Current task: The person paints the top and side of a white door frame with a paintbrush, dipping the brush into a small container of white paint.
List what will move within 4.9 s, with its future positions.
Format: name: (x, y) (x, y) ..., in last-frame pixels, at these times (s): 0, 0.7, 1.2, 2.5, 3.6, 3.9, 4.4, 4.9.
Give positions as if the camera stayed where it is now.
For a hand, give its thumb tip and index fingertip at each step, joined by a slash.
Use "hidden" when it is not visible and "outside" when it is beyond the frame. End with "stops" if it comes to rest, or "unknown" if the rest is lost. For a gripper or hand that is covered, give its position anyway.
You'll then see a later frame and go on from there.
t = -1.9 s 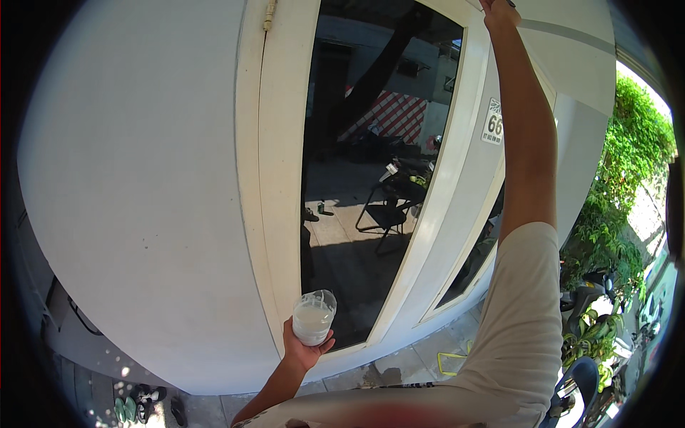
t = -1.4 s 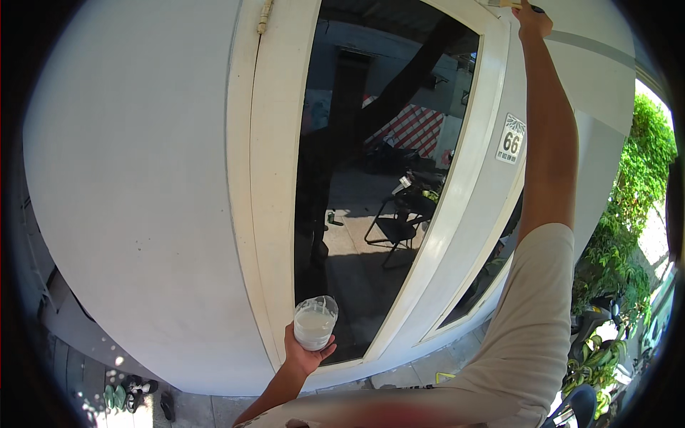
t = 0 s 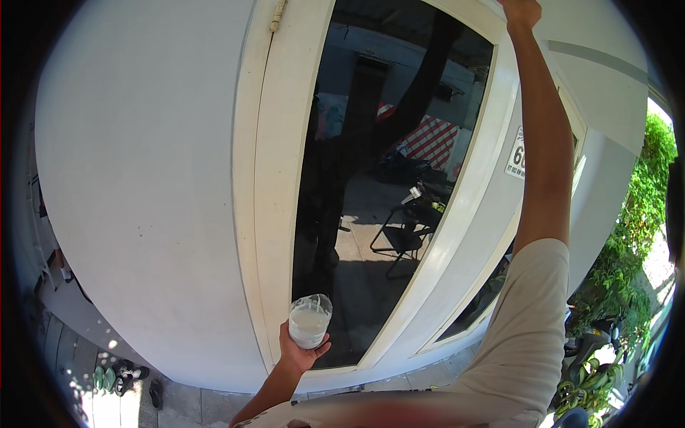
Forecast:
wooden paintbrush with purple handle tip: hidden hidden hidden outside (531, 15) (533, 17) (536, 19) (528, 13)
clear plastic cup of white paint: (309, 322) (307, 321) (306, 321) (270, 323) (298, 321) (306, 322) (303, 322) (310, 321)
right hand: outside outside outside outside (528, 1)/(542, 14) outside (534, 6)/(544, 17) outside

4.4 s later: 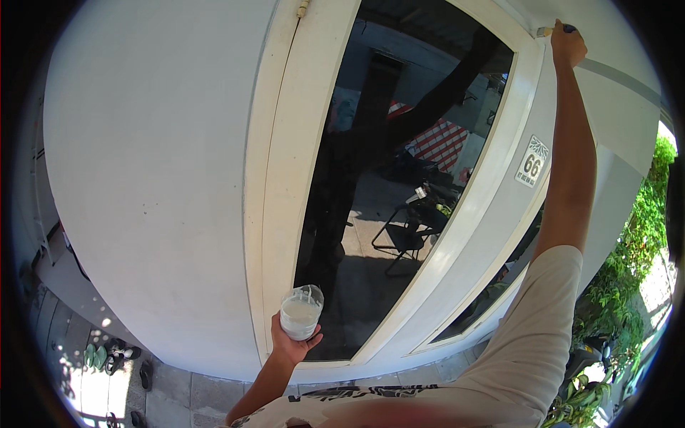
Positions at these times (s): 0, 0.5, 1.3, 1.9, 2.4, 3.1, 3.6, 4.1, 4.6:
wooden paintbrush with purple handle tip: (553, 31) (546, 24) (532, 11) (528, 5) outside outside outside outside outside
clear plastic cup of white paint: (301, 312) (308, 312) (304, 312) (290, 310) (279, 311) (264, 312) (253, 308) (262, 311) (259, 313)
left hand: (281, 312)/(304, 310) (286, 311)/(309, 310) (283, 309)/(306, 308) (268, 307)/(292, 306) (259, 307)/(282, 308) (242, 309)/(265, 308) (235, 305)/(257, 303) (238, 306)/(261, 306) (238, 309)/(260, 309)
right hand: (553, 17)/(561, 30) outside (542, 1)/(540, 9) outside outside outside outside outside outside

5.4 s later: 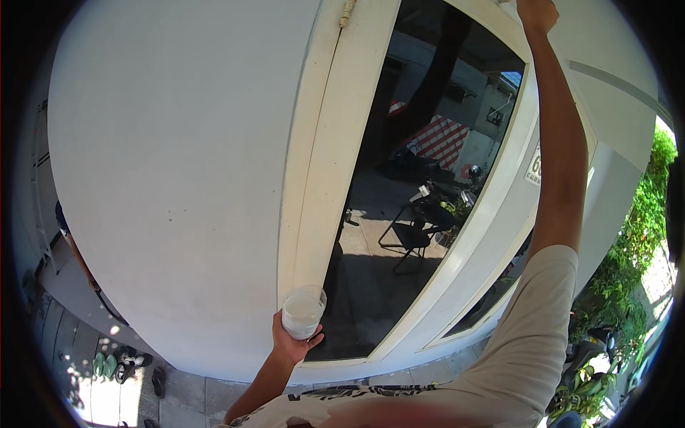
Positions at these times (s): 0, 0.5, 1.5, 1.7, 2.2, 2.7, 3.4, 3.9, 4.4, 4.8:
wooden paintbrush with purple handle tip: (515, 2) (559, 39) (552, 115) (472, 271) (483, 415) (515, 394) (507, 344) (518, 295) (543, 291) (536, 307)
clear plastic cup of white paint: (303, 312) (312, 316) (311, 342) (329, 360) (401, 379) (452, 388) (465, 339) (473, 325) (490, 324) (502, 325)
left hand: (283, 311)/(305, 309) (291, 315)/(315, 312) (291, 336)/(316, 337) (314, 345)/(340, 353) (397, 368)/(414, 378) (449, 379)/(463, 386) (455, 329)/(468, 333) (464, 324)/(474, 320) (481, 328)/(484, 320) (491, 325)/(495, 317)
right hand: outside (560, 26)/(563, 35) (566, 118)/(561, 116) (494, 276)/(492, 275) (495, 414)/(491, 415) (530, 395)/(525, 395) (522, 344)/(517, 345) (530, 290)/(527, 292) (550, 279)/(547, 280) (538, 303)/(536, 300)

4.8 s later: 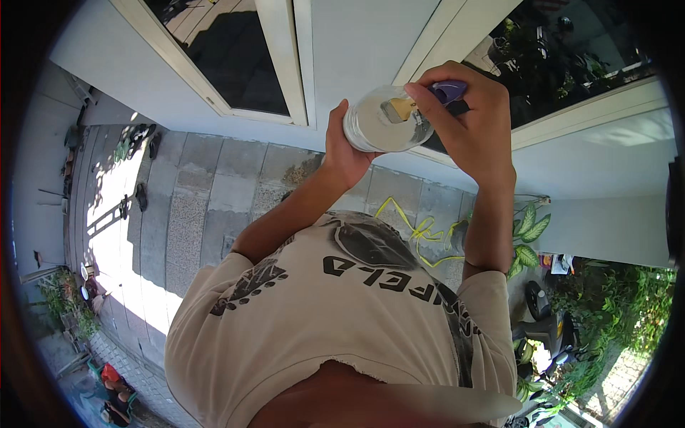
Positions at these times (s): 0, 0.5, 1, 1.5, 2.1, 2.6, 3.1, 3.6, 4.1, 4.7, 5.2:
wooden paintbrush with purple handle tip: (415, 103) (420, 121) (441, 117) (436, 107) hidden hidden hidden hidden hidden hidden hidden
clear plastic cup of white paint: (385, 121) (392, 130) (391, 132) (372, 119) (307, 70) (253, 51) (251, 45) (251, 40) (255, 43) (247, 45) (240, 47)
left hand: (342, 100)/(382, 99) (348, 103)/(389, 103) (347, 106)/(386, 106) (330, 104)/(365, 104) (276, 60)/(311, 64) (230, 50)/(258, 46) (228, 45)/(254, 41) (230, 42)/(255, 36) (232, 48)/(256, 39) (225, 49)/(249, 40) (219, 52)/(243, 42)
right hand: (418, 89)/(427, 87) (416, 109)/(427, 105) (445, 105)/(449, 106) (468, 88)/(463, 93) unknown

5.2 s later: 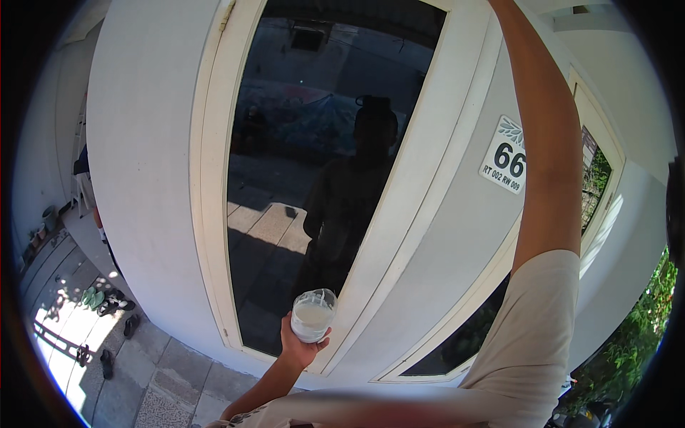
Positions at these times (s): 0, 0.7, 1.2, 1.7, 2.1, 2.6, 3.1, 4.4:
wooden paintbrush with purple handle tip: hidden hidden hidden hidden hidden hidden (488, 267) (460, 354)
clear plastic cup of white paint: (312, 316) (313, 316) (319, 319) (321, 320) (323, 320) (319, 323) (354, 343) (421, 366)
left hand: (291, 314)/(314, 311) (291, 314)/(313, 311) (297, 317)/(319, 315) (299, 317)/(321, 315) (301, 317)/(323, 316) (297, 321)/(319, 318) (332, 336)/(355, 334) (402, 352)/(421, 348)
right hand: outside outside outside outside/(536, 0) outside (549, 3)/(547, 10) (510, 258)/(508, 255) (454, 353)/(460, 349)

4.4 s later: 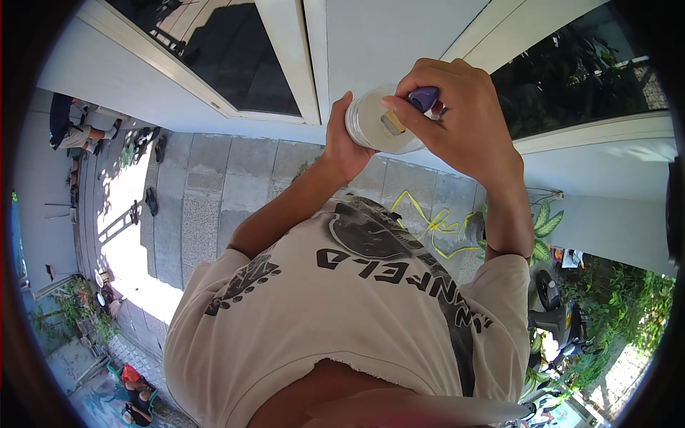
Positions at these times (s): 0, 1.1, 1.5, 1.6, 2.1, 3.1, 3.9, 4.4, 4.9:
wooden paintbrush with purple handle tip: (407, 111) (408, 103) (410, 98) (419, 98) outside hidden hidden hidden hidden
clear plastic cup of white paint: (379, 121) (379, 109) (380, 110) (379, 109) (358, 81) (282, 52) (279, 47) stops
left hand: (346, 92)/(385, 93) (339, 87)/(380, 88) (338, 91)/(377, 92) (339, 91)/(376, 93) (325, 77)/(359, 75) (252, 52)/(287, 44) (250, 47)/(283, 38) (254, 44)/(288, 36) (254, 44)/(287, 35)
right hand: (393, 104)/(411, 100) (410, 95)/(420, 88) (416, 91)/(426, 90) (430, 79)/(436, 84) outside unknown

